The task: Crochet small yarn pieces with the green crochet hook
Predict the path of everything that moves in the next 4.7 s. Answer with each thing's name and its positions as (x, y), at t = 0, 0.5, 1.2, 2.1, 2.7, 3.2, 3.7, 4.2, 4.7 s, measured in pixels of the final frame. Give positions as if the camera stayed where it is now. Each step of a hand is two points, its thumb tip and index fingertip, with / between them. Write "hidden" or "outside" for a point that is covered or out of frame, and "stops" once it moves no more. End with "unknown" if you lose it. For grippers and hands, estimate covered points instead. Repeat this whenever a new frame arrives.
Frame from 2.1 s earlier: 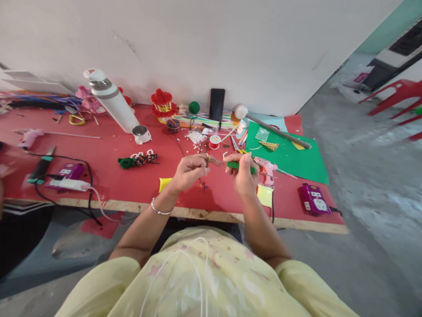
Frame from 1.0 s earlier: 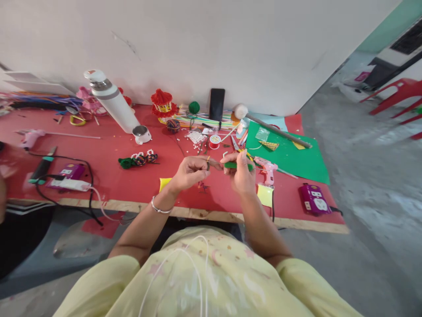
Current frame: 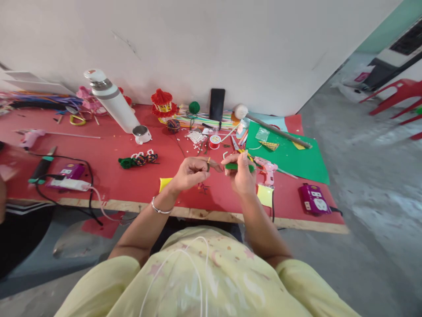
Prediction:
left hand: (211, 176)/(199, 180) (211, 177)/(199, 181) (210, 176)/(198, 180) (210, 171)/(200, 176) (210, 165)/(210, 169) (205, 163)/(206, 168) stops
right hand: (244, 151)/(223, 164) (245, 151)/(223, 163) (246, 153)/(223, 164) (214, 163)/(212, 160) (216, 164)/(213, 161) (228, 166)/(221, 166) (225, 168)/(217, 167) stops

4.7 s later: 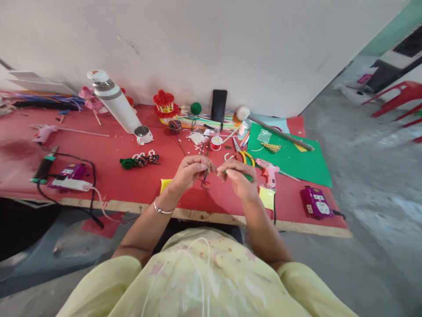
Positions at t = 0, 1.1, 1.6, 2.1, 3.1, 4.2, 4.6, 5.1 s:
green crochet hook: (241, 174) (242, 173) (241, 173) (241, 174) (228, 172) stops

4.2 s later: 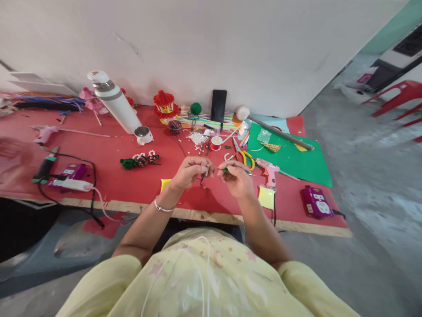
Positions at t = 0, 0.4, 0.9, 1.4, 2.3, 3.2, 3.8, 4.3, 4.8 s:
left hand: (208, 169)/(203, 176) (206, 169)/(205, 176) (207, 170)/(206, 176) (206, 172)/(206, 178) (208, 173)/(210, 180) (212, 165)/(213, 159) (211, 161)/(212, 162) stops

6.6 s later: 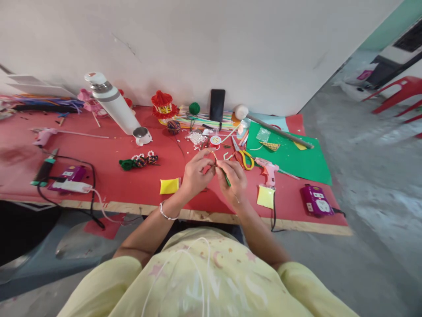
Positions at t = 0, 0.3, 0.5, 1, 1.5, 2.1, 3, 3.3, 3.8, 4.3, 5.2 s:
green crochet hook: (226, 179) (233, 174) (236, 176) (236, 182) (232, 184) (248, 181) (233, 171) (233, 171) (229, 164) (229, 166) (234, 173)
multicolored yarn piece: (214, 165) (209, 163) (210, 165) (210, 170) (212, 171) (207, 176) (211, 173) (209, 167) (208, 165) (206, 165) (205, 160)
left hand: (215, 167)/(216, 169) (210, 169)/(206, 173) (209, 173)/(204, 176) (211, 173)/(206, 176) (213, 174)/(206, 175) (205, 176)/(200, 176) (212, 177)/(206, 177) (214, 171)/(214, 173) (210, 167)/(207, 170) (210, 160)/(213, 163) (210, 158)/(211, 160)
right hand: (218, 171)/(215, 163) (220, 173)/(217, 165) (223, 176)/(219, 168) (225, 179)/(220, 172) (223, 179)/(219, 173) (232, 183)/(227, 175) (235, 163)/(229, 166) (221, 163)/(217, 168) (225, 154)/(221, 159) (225, 155)/(220, 160) (219, 162)/(215, 164)

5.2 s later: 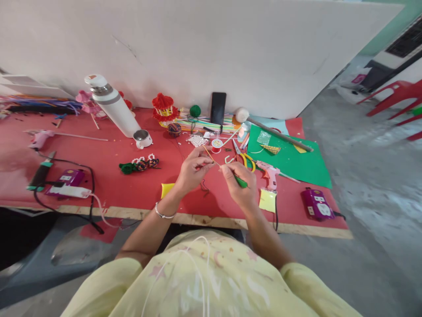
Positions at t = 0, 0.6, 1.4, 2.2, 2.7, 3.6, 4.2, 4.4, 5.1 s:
left hand: (213, 164)/(214, 165) (213, 165)/(215, 166) (215, 167)/(214, 168) (216, 168)/(214, 168) (215, 167)/(215, 168) (215, 168)/(215, 168) (219, 170)/(217, 171) (221, 170)/(219, 173) (217, 168)/(216, 169)
right hand: (223, 169)/(219, 170) (226, 172)/(219, 172) (229, 173)/(223, 176) (225, 174)/(220, 177) (226, 174)/(221, 178) (226, 175)/(221, 176) (225, 176)/(221, 175) (231, 175)/(225, 173) (241, 169)/(232, 172)

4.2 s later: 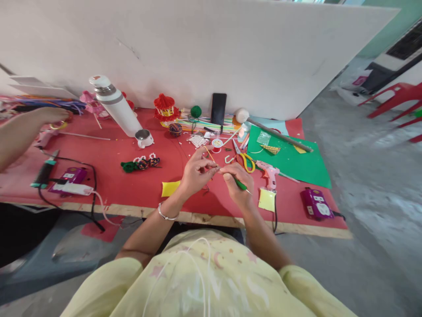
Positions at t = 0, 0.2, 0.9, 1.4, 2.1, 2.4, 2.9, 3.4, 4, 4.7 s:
green crochet hook: (239, 183) (242, 181) (244, 179) (245, 178) (248, 173) (234, 144) (228, 126) (228, 123) stops
multicolored yarn piece: (213, 166) (215, 166) (213, 165) (213, 165) (209, 159) (213, 144) (206, 134) stops
left hand: (218, 168)/(217, 169) (220, 168)/(219, 171) (217, 166)/(216, 167) (217, 166)/(217, 169) (213, 158)/(213, 160) (213, 141)/(216, 142) (210, 126)/(212, 126) (204, 122)/(206, 123) (209, 122)/(209, 122) (209, 120)/(207, 122)
right hand: (225, 174)/(220, 173) (231, 172)/(224, 171) (240, 167)/(232, 170) (240, 167)/(233, 170) (242, 159)/(229, 166) (218, 140)/(217, 143) (213, 123)/(214, 131) (212, 121)/(210, 124) (212, 122)/(214, 127) (209, 122)/(211, 125)

